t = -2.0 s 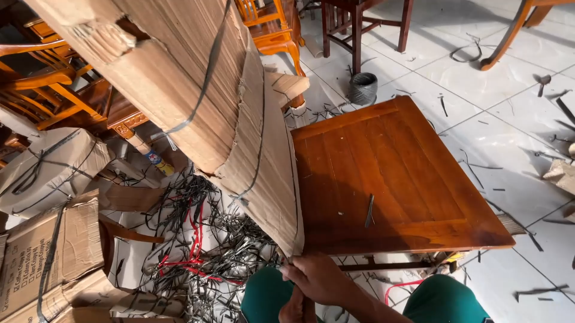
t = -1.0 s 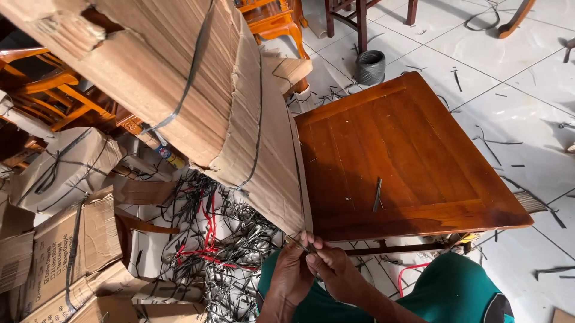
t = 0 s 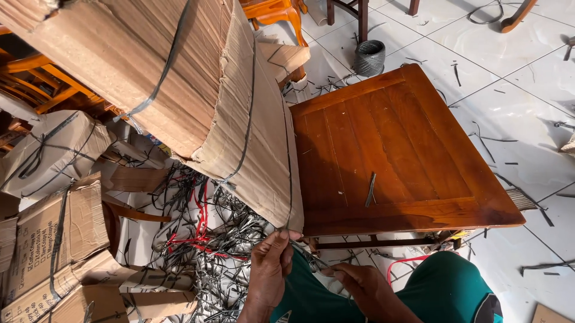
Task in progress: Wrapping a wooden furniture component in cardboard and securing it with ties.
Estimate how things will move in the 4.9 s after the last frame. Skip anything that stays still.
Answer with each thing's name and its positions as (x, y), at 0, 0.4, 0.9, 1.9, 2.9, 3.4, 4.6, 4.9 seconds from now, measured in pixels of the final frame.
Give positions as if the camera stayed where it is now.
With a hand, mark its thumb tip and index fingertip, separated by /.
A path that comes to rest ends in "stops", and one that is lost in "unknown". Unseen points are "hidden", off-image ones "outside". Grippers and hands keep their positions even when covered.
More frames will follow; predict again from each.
gray plastic twine: (304, 251) (300, 245) (304, 252) (301, 255) (300, 245) (303, 241) (300, 247) (293, 243)
left hand: (283, 232)/(298, 237) (288, 234)/(303, 239) (283, 236)/(290, 241) (286, 237)/(295, 243) (293, 246)/(295, 263) (299, 251)/(304, 250) (290, 243)/(298, 241) (281, 245)/(289, 250)
right hand: (337, 274)/(326, 276) (311, 255)/(304, 259) (335, 283)/(330, 285) (324, 295)/(321, 293) (305, 253)/(305, 249) (306, 251)/(308, 253) (303, 256)/(299, 247) (305, 259)/(302, 249)

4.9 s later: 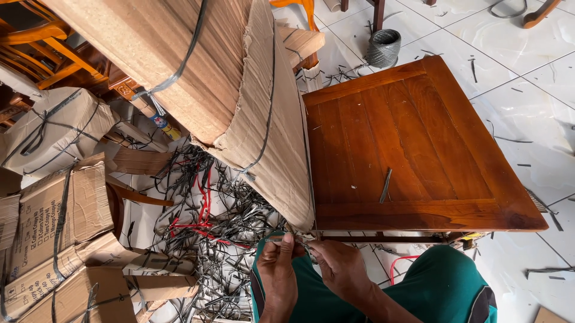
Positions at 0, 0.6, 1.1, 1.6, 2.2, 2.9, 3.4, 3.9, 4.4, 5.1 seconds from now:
gray plastic twine: (301, 237) (290, 222) (297, 224) (305, 211) (306, 221) (305, 236) (296, 227) (303, 211) (300, 218) (297, 218)
left hand: (288, 238)/(296, 244) (260, 216)/(270, 225) (261, 214)/(270, 222) (263, 204)/(268, 213) (270, 208)/(280, 213) (263, 219)/(276, 232) (260, 212)/(267, 222) (271, 220)/(287, 227) (272, 219)/(284, 228) (266, 222)/(279, 226)
right hand: (312, 254)/(310, 243) (312, 263)/(315, 271) (346, 217)/(343, 234) (354, 163)/(352, 181) (369, 204)/(363, 219) (344, 246)/(333, 264) (309, 233)/(321, 242) (324, 208)/(337, 216) (320, 224)/(309, 219) (302, 218)/(308, 224)

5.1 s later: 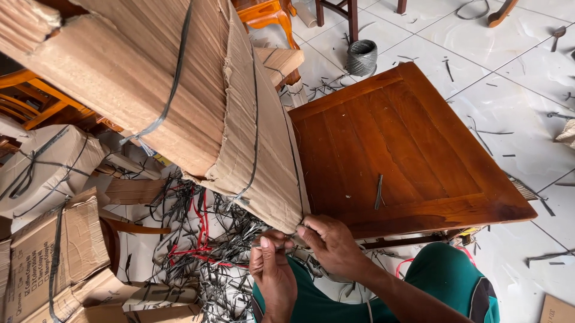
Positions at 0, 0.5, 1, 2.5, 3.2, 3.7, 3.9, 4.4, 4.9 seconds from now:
gray plastic twine: (295, 233) (301, 228) (300, 243) (302, 244) (298, 241) (296, 237) stops
left hand: (264, 240)/(278, 244) (285, 239)/(297, 238) (267, 222)/(281, 231) (308, 253)/(315, 261) (300, 253)/(301, 245) (300, 250)/(304, 243) (294, 248)/(302, 245) (299, 247)/(305, 249) (293, 245)/(299, 241)
right hand: (300, 233)/(306, 238) (316, 216)/(319, 228) (315, 250)/(327, 263) (317, 245)/(319, 243) (307, 248)/(304, 245) (302, 251)/(303, 247) (304, 253)/(306, 250) (304, 240)/(303, 237) (302, 242)/(305, 239)

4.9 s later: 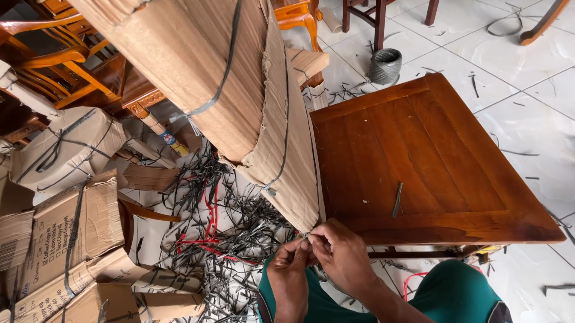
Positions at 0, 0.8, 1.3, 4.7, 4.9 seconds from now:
gray plastic twine: (305, 236) (306, 237) (306, 237) (290, 242) (287, 242)
red plastic string: (412, 277) (412, 277) (412, 277) (479, 260) (442, 261)
left hand: (304, 245)/(310, 241) (304, 249)/(291, 233) (308, 252)/(288, 236) (290, 250)/(294, 255) (288, 252)/(292, 260)
right hand: (314, 242)/(317, 239) (315, 252)/(307, 235) (317, 249)/(315, 243) (543, 288)/(528, 273) (418, 286)/(407, 270)

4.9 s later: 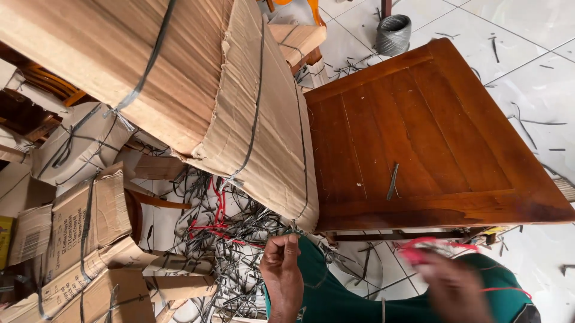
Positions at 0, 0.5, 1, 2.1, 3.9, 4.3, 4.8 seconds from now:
gray plastic twine: (293, 229) (297, 237) (310, 254) (372, 261) (489, 260) (498, 274) (529, 306)
red utility knife: (413, 255) (323, 247) (457, 277) hidden outside stops
red plastic string: (449, 245) (439, 282) (402, 269) (449, 245) stops
left hand: (293, 239)/(298, 245) (297, 247)/(300, 259) (311, 264)/(314, 266) (370, 251)/(366, 247) (348, 223)/(343, 216) (391, 205)/(376, 192) (367, 196)/(355, 187)
right hand: (425, 270)/(414, 254) (336, 255)/(325, 253) (459, 290)/(441, 272) (390, 269)/(383, 274) (509, 261)/(484, 266) (518, 277)/(491, 285) outside

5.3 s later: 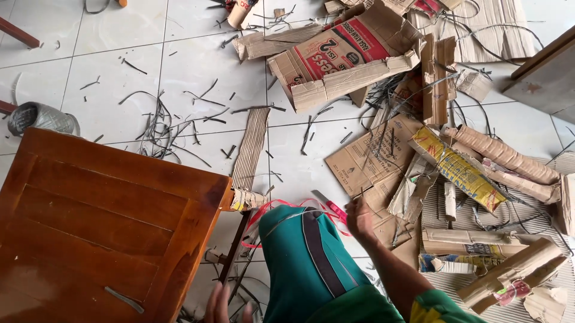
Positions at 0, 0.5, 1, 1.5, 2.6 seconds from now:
gray plastic twine: (319, 211) (275, 226) (242, 291) (224, 303) (238, 301)
left hand: (250, 301)/(227, 287) (248, 282)/(260, 294) (237, 294)/(251, 298) (198, 322)/(213, 317) outside
right hand: (350, 205)/(350, 206) (312, 215)/(311, 219) (253, 314)/(234, 296) (246, 285)/(247, 288) (314, 172)/(314, 186)

